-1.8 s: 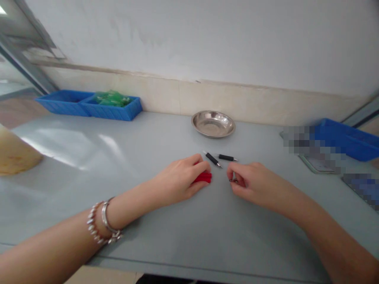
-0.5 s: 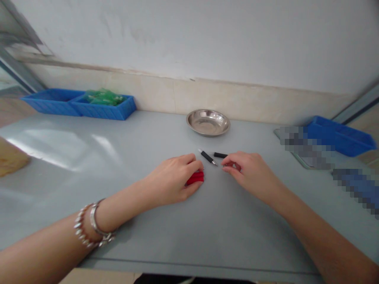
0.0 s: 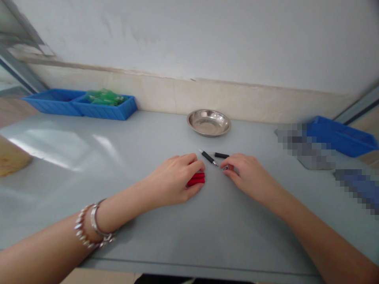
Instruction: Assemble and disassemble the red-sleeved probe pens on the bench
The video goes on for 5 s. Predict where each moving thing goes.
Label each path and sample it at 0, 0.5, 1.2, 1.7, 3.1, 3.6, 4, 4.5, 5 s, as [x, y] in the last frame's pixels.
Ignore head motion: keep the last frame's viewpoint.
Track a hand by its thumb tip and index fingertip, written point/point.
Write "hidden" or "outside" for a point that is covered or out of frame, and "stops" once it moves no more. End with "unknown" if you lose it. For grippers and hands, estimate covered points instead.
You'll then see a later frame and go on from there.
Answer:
red-sleeved pen barrel: hidden [193, 164] [198, 163] [205, 165] [206, 166] [206, 172] [206, 174] [207, 173] [205, 169]
small metal cone tip: hidden [202, 168] [209, 164] hidden [220, 165] hidden hidden hidden [220, 166]
left hand: [201, 184]/[201, 177] [185, 161]/[190, 160] [185, 166]/[190, 166] [195, 168]/[201, 167] [202, 170]/[203, 170] [202, 176]/[201, 178] [204, 179]/[201, 181] [203, 178]/[202, 179] [200, 174]/[199, 173]
right hand: [226, 170]/[220, 169] [221, 171]/[216, 167] [208, 189]/[208, 186] [216, 163]/[228, 177] [215, 170]/[218, 171] [213, 169]/[220, 179] [213, 171]/[217, 177] [217, 172]/[214, 175] [218, 170]/[216, 172]

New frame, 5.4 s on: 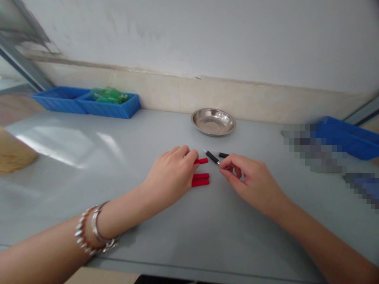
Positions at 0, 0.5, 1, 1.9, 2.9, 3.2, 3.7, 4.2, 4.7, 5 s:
red-sleeved pen barrel: [201, 162] [201, 166] [202, 168] stops
black-sleeved probe pen: [212, 157] [212, 157] [212, 157] [212, 157] [213, 163] [212, 165] [209, 163] [210, 156] [214, 158] [215, 158]
small metal cone tip: [228, 168] [229, 172] [229, 174] [226, 174] [225, 177] stops
left hand: [192, 166]/[193, 166] [190, 170]/[192, 172] [189, 170]/[193, 170] [195, 160]/[203, 156] [211, 165]/[214, 160] [204, 161]/[212, 161] [199, 159]/[205, 160] [199, 155]/[204, 155] [202, 159]/[206, 158] [203, 158]/[206, 158]
right hand: [226, 171]/[222, 173] [223, 174]/[221, 178] [223, 177]/[221, 181] [223, 177]/[221, 181] [241, 153]/[239, 157] [247, 150]/[245, 155] [243, 153]/[240, 155] [225, 158]/[223, 161] [225, 160]/[228, 172] [224, 163]/[225, 161]

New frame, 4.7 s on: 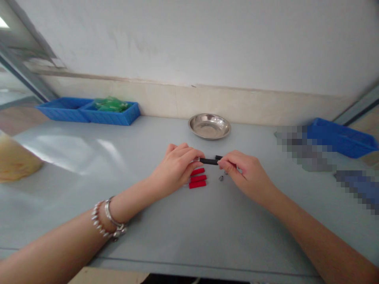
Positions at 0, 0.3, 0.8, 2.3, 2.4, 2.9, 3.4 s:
right hand: [220, 162]/[223, 174] [219, 166]/[220, 164] [217, 165]/[218, 164] [222, 164]/[222, 164] [222, 164]/[222, 165] [222, 165]/[220, 164] [222, 164]/[220, 167]

